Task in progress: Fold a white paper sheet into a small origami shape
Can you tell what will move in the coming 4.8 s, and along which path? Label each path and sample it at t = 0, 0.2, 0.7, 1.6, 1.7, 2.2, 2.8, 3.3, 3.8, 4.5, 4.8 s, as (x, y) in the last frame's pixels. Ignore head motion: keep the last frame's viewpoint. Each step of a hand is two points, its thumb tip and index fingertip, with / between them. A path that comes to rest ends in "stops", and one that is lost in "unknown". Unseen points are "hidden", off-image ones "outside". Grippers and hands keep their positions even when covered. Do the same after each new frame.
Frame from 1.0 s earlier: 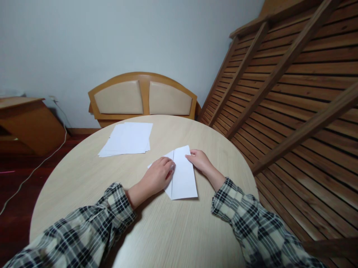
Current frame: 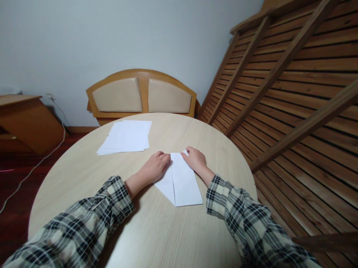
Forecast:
partly folded white paper sheet: (177, 177) (177, 177) (177, 178) (176, 178) (176, 178) (175, 178) (172, 190) (172, 190) (170, 190) (167, 179) (165, 177)
left hand: (170, 162)/(172, 162) (167, 163)/(171, 157) (167, 164)/(171, 159) (169, 164)/(172, 160) (169, 164)/(172, 160) (168, 164)/(172, 159) (167, 169)/(171, 163) (167, 170)/(171, 164) (167, 171)/(172, 164) (162, 162)/(161, 158) (164, 167)/(151, 162)
right hand: (182, 153)/(185, 154) (182, 152)/(185, 154) (183, 152)/(184, 155) (184, 155)/(183, 158) (184, 155)/(183, 158) (184, 156)/(183, 159) (184, 159)/(185, 162) (182, 159)/(184, 163) (183, 162)/(183, 166) (189, 157)/(190, 162) (191, 162)/(194, 167)

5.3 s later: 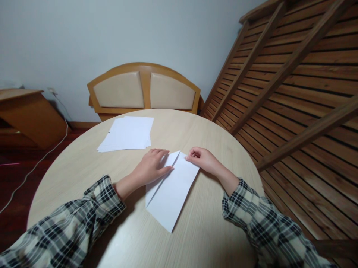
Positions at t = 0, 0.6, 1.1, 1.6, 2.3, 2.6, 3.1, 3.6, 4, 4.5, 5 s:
partly folded white paper sheet: (169, 187) (179, 185) (175, 189) (180, 199) (185, 206) (185, 208) (184, 208) (187, 202) stops
left hand: (171, 167)/(169, 153) (171, 154)/(169, 158) (172, 160)/(166, 164) (167, 154)/(169, 162) (168, 172)/(172, 176) (164, 181)/(168, 186) (159, 177)/(161, 182) (158, 156)/(160, 159) (163, 166)/(166, 169) (160, 152)/(161, 156) (160, 159)/(161, 163)
right hand: (184, 159)/(189, 159) (184, 150)/(176, 156) (172, 161)/(179, 170) (174, 169)/(181, 175) (172, 177)/(178, 183) (172, 184)/(179, 191) (172, 182)/(178, 189) (176, 174)/(183, 181) (174, 175)/(183, 181) (174, 172)/(181, 179) (174, 172)/(180, 180)

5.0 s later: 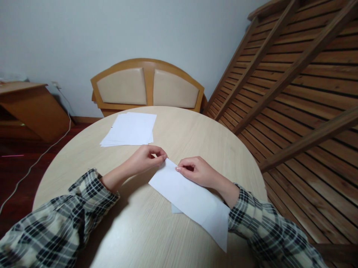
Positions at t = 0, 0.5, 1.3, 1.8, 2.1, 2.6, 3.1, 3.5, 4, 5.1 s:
partly folded white paper sheet: (189, 199) (188, 194) (191, 201) (184, 181) (174, 172) (187, 185) (184, 181) (179, 173) (173, 166) (164, 152)
left hand: (163, 156)/(164, 159) (174, 158)/(169, 165) (177, 156)/(173, 163) (164, 143)/(161, 151) (158, 139)/(155, 146) (168, 149)/(166, 157) (163, 145)/(161, 152) (159, 141)/(157, 148) (153, 137)/(151, 144) (145, 135)/(143, 140)
right hand: (177, 169)/(183, 177) (177, 165)/(178, 171) (180, 161)/(183, 165) (184, 162)/(187, 164) (186, 156)/(182, 159) (179, 160)/(185, 170) (182, 162)/(186, 171) (186, 163)/(189, 169) (188, 160)/(191, 166) (196, 149)/(194, 151)

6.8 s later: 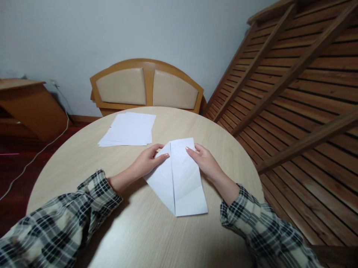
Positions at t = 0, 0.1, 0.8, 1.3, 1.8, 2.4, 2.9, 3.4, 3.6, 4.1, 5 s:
partly folded white paper sheet: (178, 177) (177, 181) (177, 182) (177, 183) (175, 183) (174, 183) (171, 182) (176, 183) (176, 183) (176, 183) (171, 183)
left hand: (169, 155)/(168, 151) (170, 159)/(168, 151) (168, 166)/(171, 162) (165, 168)/(170, 160) (165, 168)/(171, 159) (167, 167)/(171, 160) (166, 167)/(172, 160) (166, 168)/(170, 161) (166, 167)/(170, 160) (164, 166)/(170, 156) unknown
right hand: (185, 149)/(183, 147) (184, 151)/(185, 144) (182, 153)/(183, 147) (184, 154)/(181, 146) (186, 156)/(181, 147) (186, 157)/(179, 149) (185, 158)/(179, 151) (184, 153)/(181, 145) (185, 154)/(180, 146) (183, 153)/(182, 145) (184, 166)/(177, 156)

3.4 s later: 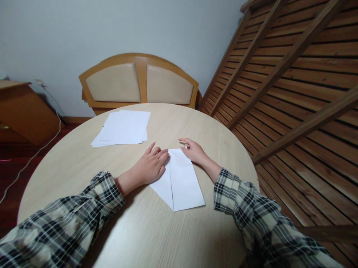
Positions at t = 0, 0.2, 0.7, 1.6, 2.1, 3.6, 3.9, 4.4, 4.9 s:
partly folded white paper sheet: (176, 178) (175, 178) (176, 178) (171, 178) (172, 178) (175, 170) (176, 171) (177, 167) (177, 167)
right hand: (182, 148)/(179, 141) (183, 150)/(177, 142) (180, 149)/(179, 140) (182, 161)/(175, 152) (180, 158)/(179, 148) (185, 154)/(179, 152) (186, 154)/(179, 153) (183, 149)/(180, 147) (182, 145)/(180, 143)

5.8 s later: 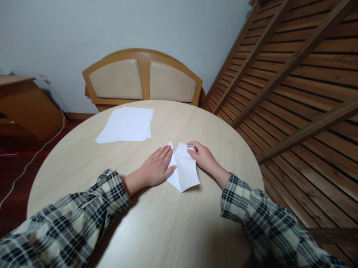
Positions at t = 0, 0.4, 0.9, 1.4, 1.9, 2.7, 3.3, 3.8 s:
partly folded white paper sheet: (179, 167) (180, 163) (180, 162) (180, 163) (178, 157) stops
left hand: (176, 167)/(173, 151) (175, 164)/(172, 149) (175, 164)/(172, 149) (175, 164)/(173, 149) (172, 157)/(169, 148) (173, 162)/(170, 148) stops
right hand: (189, 150)/(186, 146) (188, 147)/(187, 141) (191, 154)/(184, 151) (190, 155)/(187, 152) (188, 157)/(185, 152) (189, 154)/(188, 153) (190, 157)/(188, 156) (187, 154)/(189, 152)

